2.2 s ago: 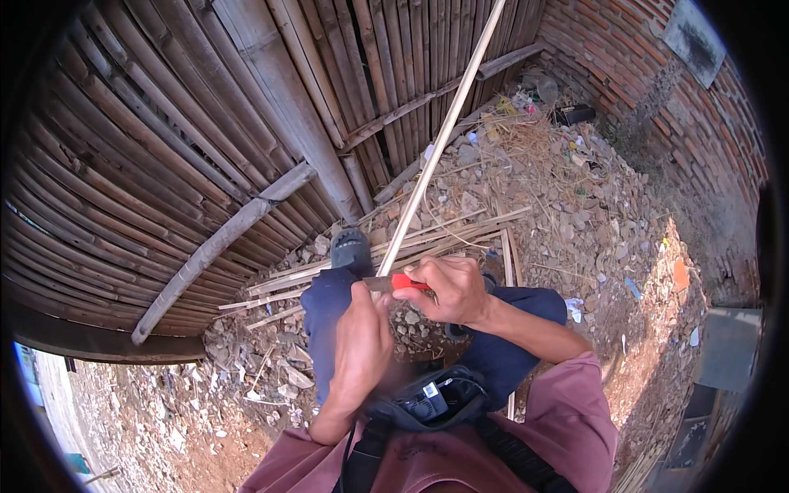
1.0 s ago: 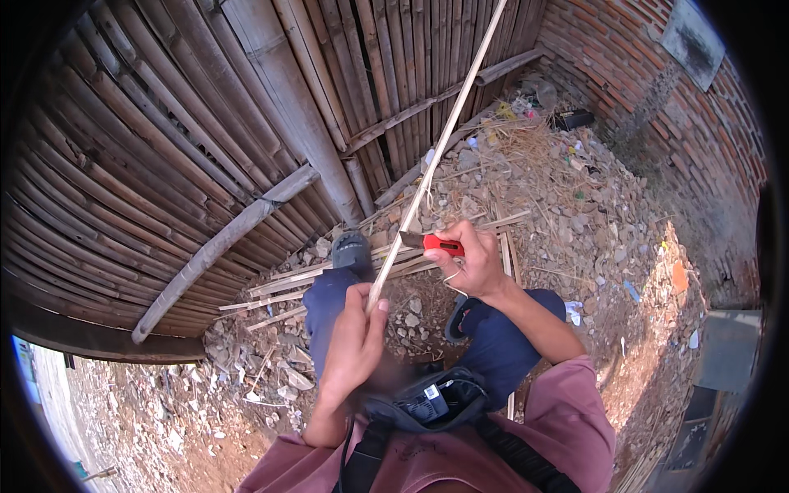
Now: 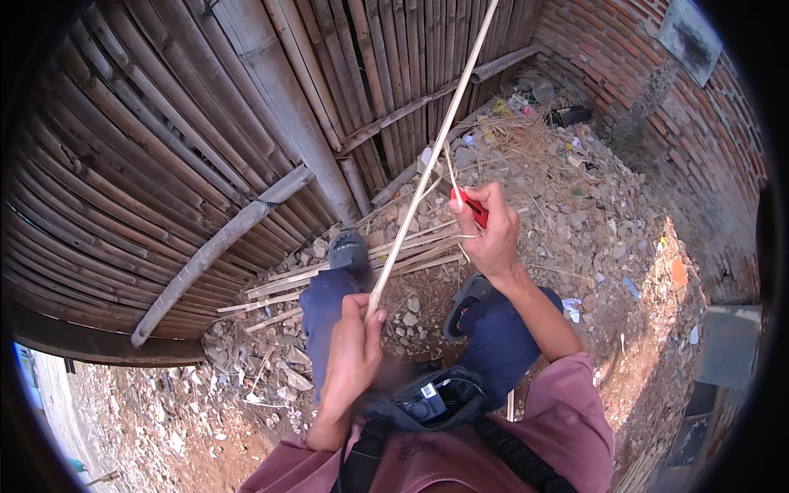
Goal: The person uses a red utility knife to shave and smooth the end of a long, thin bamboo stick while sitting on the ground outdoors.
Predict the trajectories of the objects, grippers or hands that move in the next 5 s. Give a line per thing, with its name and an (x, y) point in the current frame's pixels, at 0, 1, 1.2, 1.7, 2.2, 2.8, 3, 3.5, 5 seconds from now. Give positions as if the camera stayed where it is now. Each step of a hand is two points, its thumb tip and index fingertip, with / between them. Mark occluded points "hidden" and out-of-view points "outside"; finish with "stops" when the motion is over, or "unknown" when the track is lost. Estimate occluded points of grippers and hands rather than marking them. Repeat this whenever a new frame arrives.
long thin bamboo stick: (434, 158) (427, 153) (425, 152) (427, 157) (450, 177) (450, 201) (447, 200) (414, 213) (458, 206)
red utility knife: (469, 205) (401, 284) (402, 279) (468, 204) (451, 220) (468, 213) (471, 204) (529, 156) (489, 194)
left hand: (379, 309)/(373, 303) (381, 300)/(369, 293) (380, 299)/(367, 292) (373, 307)/(363, 298) (381, 310)/(378, 306) (375, 318)/(376, 324) (371, 322)/(372, 328) (343, 334)/(334, 338) (378, 325)/(376, 330)
right hand: (443, 210)/(462, 203) (393, 297)/(414, 278) (394, 292)/(416, 273) (453, 204)/(468, 196) (438, 231)/(452, 216) (448, 222)/(467, 214) (456, 207)/(472, 201) (525, 151)/(510, 151) (461, 197)/(450, 186)

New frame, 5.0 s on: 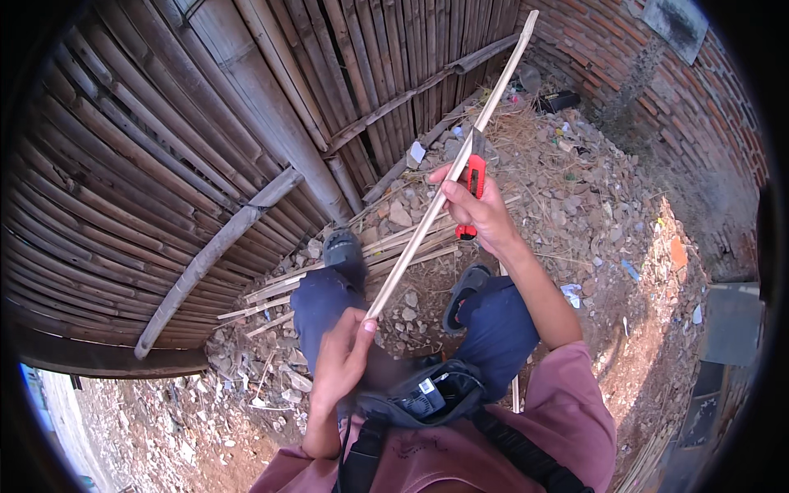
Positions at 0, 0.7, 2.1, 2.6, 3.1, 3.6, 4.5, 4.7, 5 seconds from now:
long thin bamboo stick: (441, 197) (404, 161) (401, 167) (400, 157) (406, 159) (403, 162) (400, 174) (397, 180) (400, 164)
red utility knife: (472, 182) (419, 245) (421, 235) (385, 284) (385, 285) (387, 283) (393, 263) (453, 196) (397, 265)
left hand: (370, 322)/(369, 327) (361, 296)/(367, 305) (378, 293)/(364, 291) (371, 291)/(359, 280) (370, 295)/(361, 280) (371, 292)/(360, 281) (375, 279)/(361, 294) (373, 292)/(358, 303) (378, 290)/(363, 298)
right hand: (443, 187)/(432, 177) (407, 260)/(422, 233) (407, 247)/(424, 233) (386, 297)/(393, 284) (387, 296)/(394, 285) (388, 296)/(394, 282) (398, 272)/(409, 262) (438, 205)/(450, 201) (395, 277)/(405, 264)

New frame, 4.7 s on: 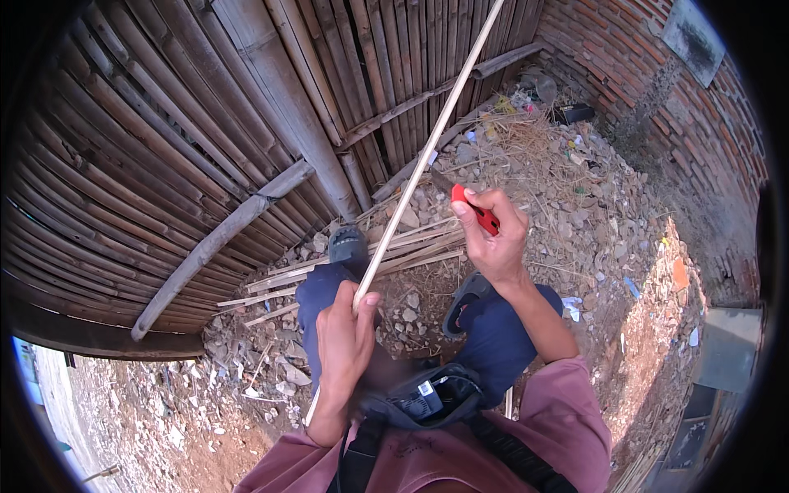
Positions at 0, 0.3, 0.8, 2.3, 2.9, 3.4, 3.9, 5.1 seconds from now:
long thin bamboo stick: (413, 181) (417, 166) (419, 163) (419, 178) (416, 179) (402, 192) (440, 203) (392, 161)
red utility knife: (469, 202) (406, 267) (391, 285) (399, 266) (412, 242) (548, 162) (479, 202) (403, 266)
left hand: (380, 292)/(364, 302) (385, 290)/(369, 297) (379, 295)/(370, 286) (387, 279)/(363, 296) (373, 285)/(358, 298) (345, 313)/(337, 332) (373, 303)/(360, 324) (377, 280)/(368, 272)
right hand: (452, 210)/(465, 207) (404, 278)/(414, 266) (393, 296)/(398, 284) (399, 280)/(409, 268) (418, 250)/(428, 245) (550, 140)/(545, 144) (461, 198)/(440, 181) (391, 279)/(407, 260)

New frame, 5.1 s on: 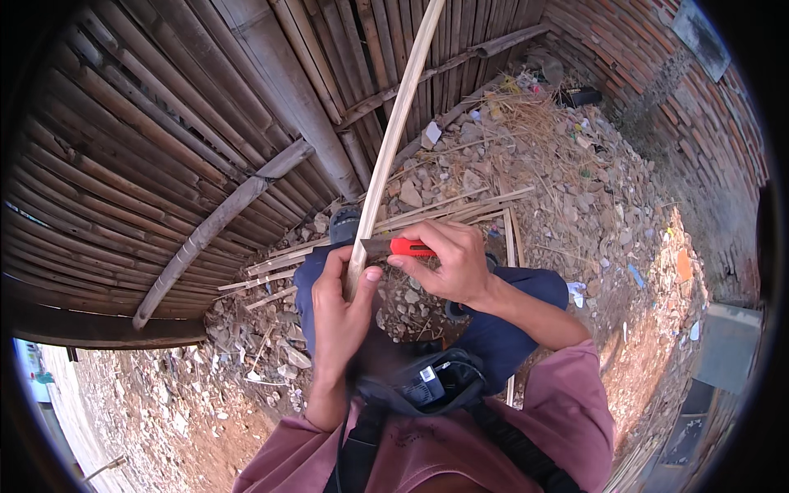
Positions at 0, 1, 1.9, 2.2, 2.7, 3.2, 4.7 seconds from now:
long thin bamboo stick: (392, 138) (428, 145) (436, 143) (435, 145) (454, 179) (450, 174) (461, 145)
red utility knife: (404, 248) (448, 201) (429, 228) (440, 212) (519, 134) (470, 183) (464, 218)
left hand: (377, 263)/(367, 254) (380, 279)/(372, 285) (382, 283)/(377, 288) (380, 290)/(377, 295) (373, 333)/(365, 337) (378, 316)/(365, 325) (409, 293)/(393, 272)
right hand: (392, 262)/(408, 242) (427, 208)/(443, 196) (409, 239)/(431, 222) (416, 226)/(439, 211) (505, 126)/(505, 134) (449, 180)/(431, 175) (452, 223)/(463, 202)

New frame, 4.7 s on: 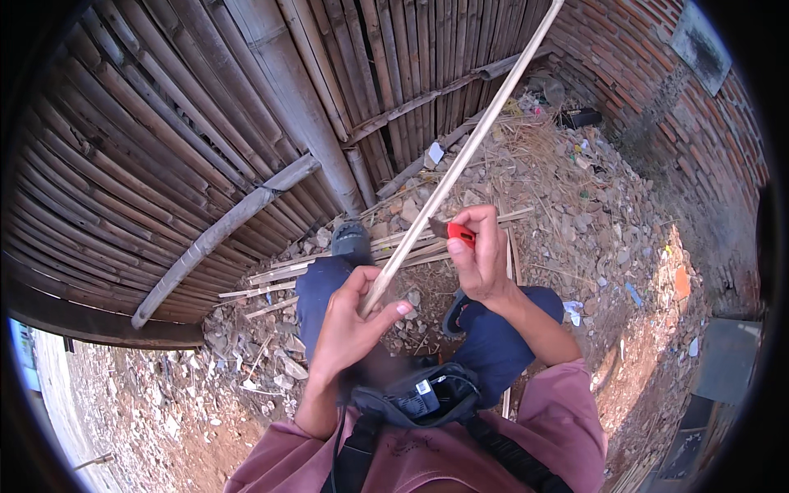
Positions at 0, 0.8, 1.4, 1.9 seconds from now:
long thin bamboo stick: (459, 164) (429, 151) (432, 160) (463, 185)
red utility knife: (460, 233) (405, 276) (421, 256) (451, 221)
left hand: (406, 304)/(391, 284) (387, 277)/(376, 273) (388, 276)/(374, 280) (380, 284)/(353, 246)
right hand: (448, 238)/(459, 218) (392, 289)/(413, 266) (404, 265)/(431, 250) (423, 217)/(417, 226)

